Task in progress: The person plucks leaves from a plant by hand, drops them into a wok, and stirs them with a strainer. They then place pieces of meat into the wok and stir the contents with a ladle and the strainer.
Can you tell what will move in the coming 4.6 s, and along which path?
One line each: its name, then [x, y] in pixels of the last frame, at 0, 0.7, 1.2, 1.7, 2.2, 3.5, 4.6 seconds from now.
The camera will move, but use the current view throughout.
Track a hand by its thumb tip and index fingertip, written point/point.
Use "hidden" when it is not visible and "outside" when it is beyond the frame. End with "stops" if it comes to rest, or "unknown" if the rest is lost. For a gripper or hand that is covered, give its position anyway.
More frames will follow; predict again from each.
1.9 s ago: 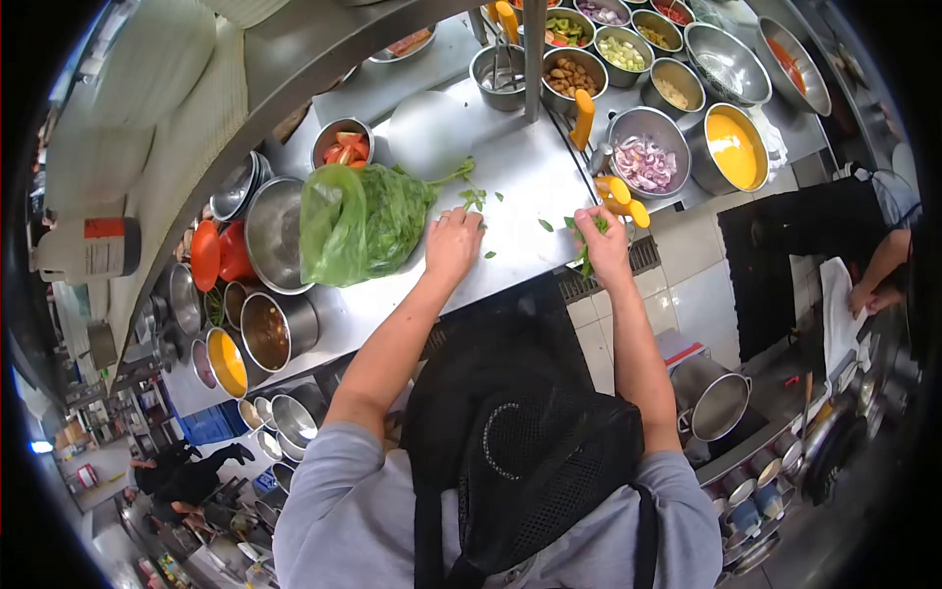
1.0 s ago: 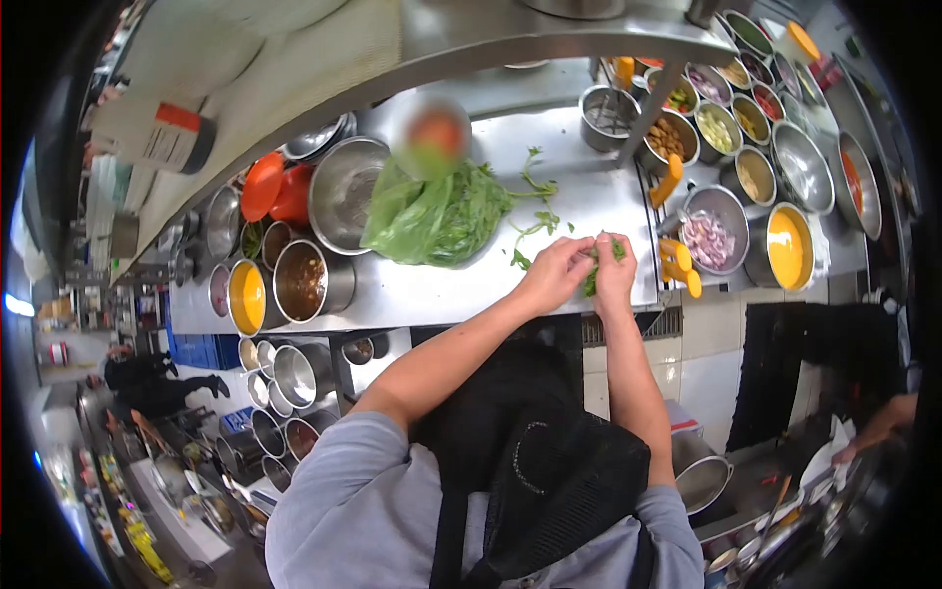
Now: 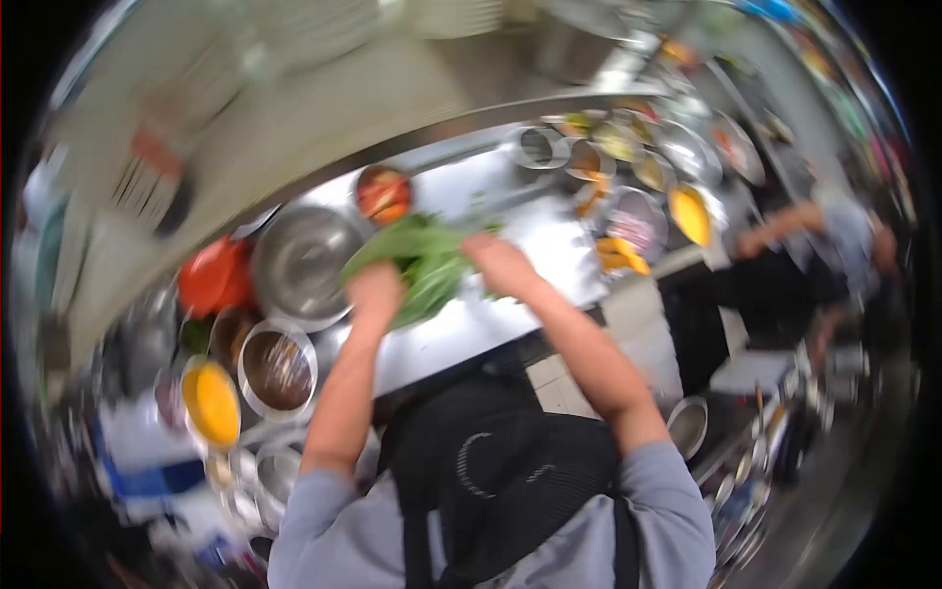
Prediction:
handful of plucked green leaves: hidden hidden [520, 469] [481, 551] [475, 563] [520, 511] hidden
left hand: [405, 279]/[386, 264] [418, 276]/[420, 247] [425, 272]/[430, 246] [422, 270]/[422, 254] [441, 281]/[452, 266] [407, 252]/[423, 236] [403, 242]/[420, 221]
right hand: [479, 257]/[469, 248] [475, 277]/[469, 262] [548, 460]/[548, 454] [496, 556]/[488, 556] [488, 563]/[481, 558] [553, 506]/[548, 503] [466, 305]/[463, 283]

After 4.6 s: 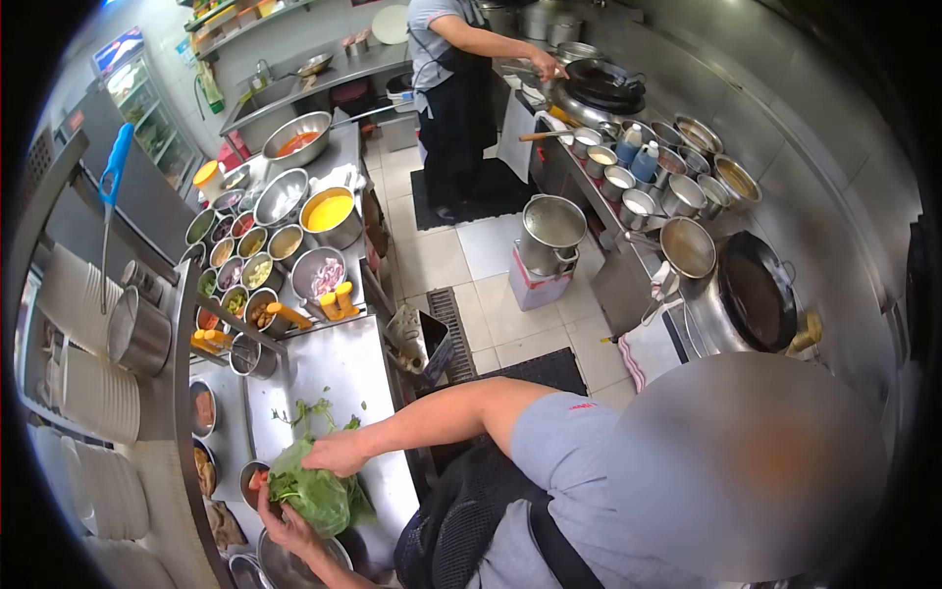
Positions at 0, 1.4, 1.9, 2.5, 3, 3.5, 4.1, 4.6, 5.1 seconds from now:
handful of plucked green leaves: hidden [280, 395] [277, 400] hidden hidden [575, 315] [741, 331] [694, 314] [699, 283]
leafy herb sprigs: hidden [263, 434] [254, 455] [285, 464] [295, 459] [269, 460] [637, 334] [679, 321] [641, 299]
left hand: [276, 499]/[261, 484] [252, 452]/[248, 446] [250, 470]/[243, 464] [274, 471]/[271, 465] [274, 483]/[272, 456] [269, 474]/[254, 451] [641, 323]/[634, 321] [680, 303]/[676, 299] [633, 296]/[626, 290]
right hand: [334, 465]/[316, 463] [270, 409]/[261, 405] [260, 415]/[250, 407] [295, 450]/[283, 445] [305, 441]/[294, 434] [581, 272]/[565, 295] [759, 299]/[744, 313] [690, 306]/[683, 293] [680, 278]/[669, 260]

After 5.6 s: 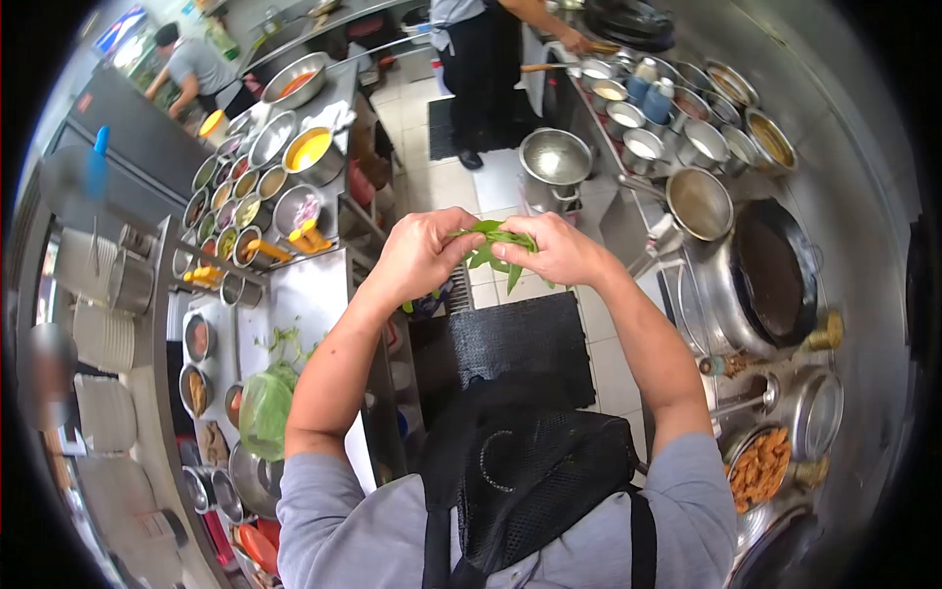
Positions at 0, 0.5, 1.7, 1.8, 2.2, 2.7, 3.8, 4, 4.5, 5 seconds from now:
handful of plucked green leaves: [520, 244] [441, 237] [450, 243] [478, 240] [620, 206] [628, 196] [601, 210] [552, 200] [525, 140] [490, 131]
leafy herb sprigs: [483, 243] [343, 268] [418, 254] [442, 249] [516, 208] [592, 210] [568, 195] [528, 202] [466, 161] [453, 131]
left hand: [477, 237]/[472, 229] [347, 248]/[349, 248] [429, 228]/[434, 232] [452, 222]/[454, 230] [528, 183]/[528, 195] [613, 176]/[601, 180] [575, 180]/[576, 166] [534, 191]/[525, 183] [459, 151]/[458, 143] [447, 126]/[448, 117]
right hand: [497, 249]/[504, 241] [425, 220]/[433, 225] [451, 228]/[454, 221] [476, 225]/[481, 218] [608, 173]/[607, 187] [627, 181]/[622, 165] [581, 189]/[574, 194] [544, 197]/[543, 190] [509, 114]/[517, 127] [477, 126]/[479, 128]

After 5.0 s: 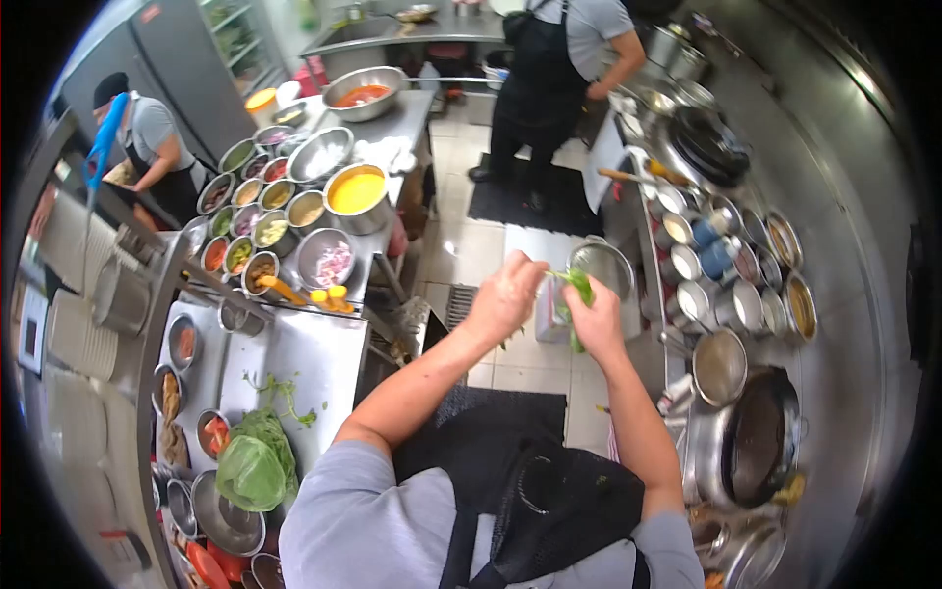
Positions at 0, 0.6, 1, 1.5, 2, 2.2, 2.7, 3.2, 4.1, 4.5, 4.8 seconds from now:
handful of plucked green leaves: [580, 294] [599, 304] [617, 311] [502, 234] [450, 122] [426, 125] [395, 109] [419, 134] [432, 238] [506, 224] [489, 278]
leafy herb sprigs: [542, 280] [563, 296] [567, 305] [439, 257] [430, 165] [428, 181] [416, 189] [422, 162] [381, 235] [440, 258] [457, 284]
left hand: [539, 273]/[544, 264] [556, 296]/[554, 286] [567, 302]/[563, 293] [435, 254]/[440, 246] [424, 167]/[424, 166] [419, 179]/[419, 179] [411, 186]/[410, 188] [416, 164]/[417, 159] [374, 240]/[380, 232] [430, 269]/[429, 254] [453, 296]/[450, 276]
right hand: [569, 284]/[569, 284] [606, 301]/[603, 280] [612, 298]/[609, 293] [491, 207]/[492, 225] [434, 109]/[436, 118] [413, 107]/[414, 116] [386, 89]/[391, 101] [393, 121]/[400, 137] [406, 219]/[418, 240] [476, 216]/[469, 212] [484, 273]/[475, 259]

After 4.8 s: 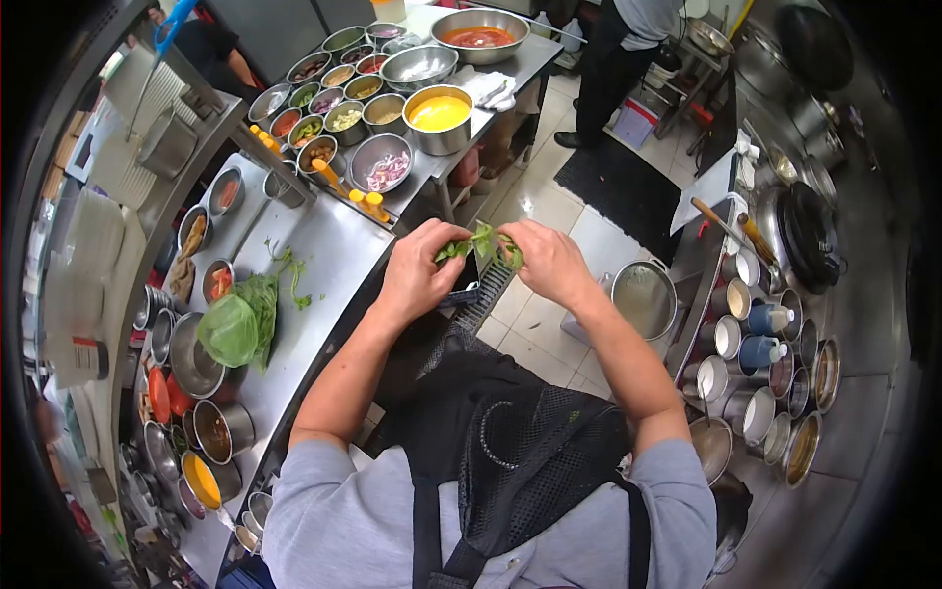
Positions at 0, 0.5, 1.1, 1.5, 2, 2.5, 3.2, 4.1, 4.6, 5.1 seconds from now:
handful of plucked green leaves: [509, 252] [493, 307] [440, 349] [469, 351] [491, 359] [531, 369] [501, 388] [558, 422] [516, 375] [482, 387]
leafy herb sprigs: [471, 243] [446, 285] [416, 342] [438, 335] [477, 325] [475, 314] [502, 326] [496, 359] [494, 327] [462, 335]
left hand: [458, 254]/[465, 233] [421, 304]/[429, 285] [409, 337]/[425, 345] [433, 346]/[451, 322] [478, 342]/[485, 331] [481, 316]/[482, 317] [507, 341]/[508, 332] [513, 325]/[522, 335] [501, 316]/[509, 315] [470, 350]/[469, 329]
right hand: [506, 245]/[504, 226] [476, 274]/[469, 272] [434, 346]/[437, 335] [459, 349]/[461, 336] [482, 357]/[496, 342] [530, 351]/[529, 346] [494, 376]/[503, 365] [540, 406]/[550, 397] [500, 369]/[508, 358] [474, 371]/[481, 364]

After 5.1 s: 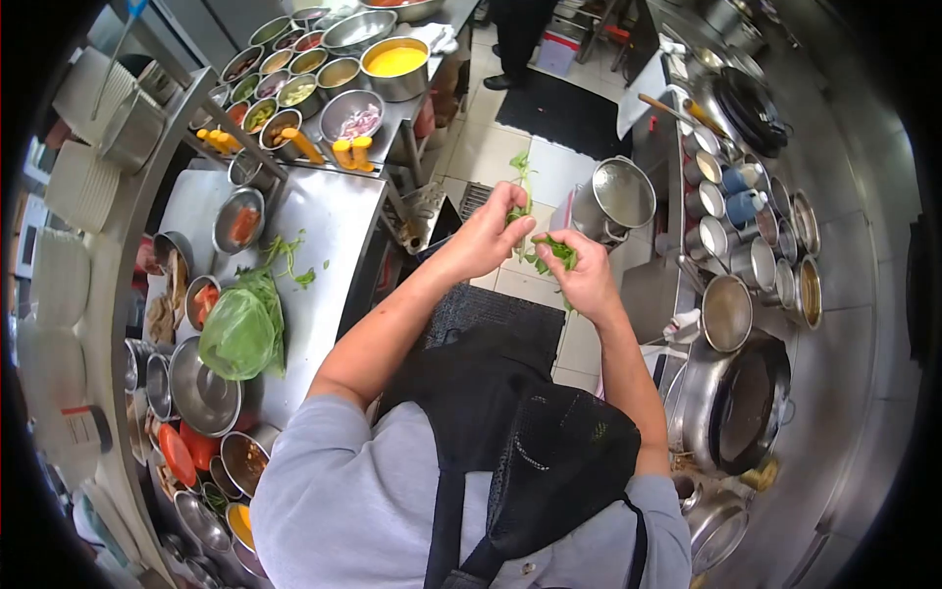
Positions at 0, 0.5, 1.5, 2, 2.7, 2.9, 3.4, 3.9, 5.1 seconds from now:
handful of plucked green leaves: [555, 255] [578, 261] [747, 404] [800, 450] [760, 357] [744, 352] [713, 347] [693, 310] [778, 405]
leafy herb sprigs: [520, 209] [534, 214] [640, 273] [688, 296] [729, 353] [717, 351] [683, 339] [541, 276] hidden
thin herb stem with few leaves: [283, 247] [283, 247] [283, 247] [283, 247] [283, 247] [283, 247] [283, 247] [283, 247] [305, 224]
left hand: [534, 219]/[523, 202] [553, 243]/[547, 217] [637, 298]/[644, 286] [688, 317]/[685, 314] [708, 363]/[689, 364] [705, 364]/[689, 367] [670, 351]/[652, 357] [534, 290]/[532, 300] [359, 223]/[349, 228]
right hand: [543, 240]/[545, 234] [561, 249]/[559, 241] [769, 391]/[764, 386] [818, 440]/[812, 436] [758, 346]/[759, 326] [738, 347]/[734, 334] [708, 335]/[707, 333] [684, 288]/[682, 290] [811, 393]/[794, 397]

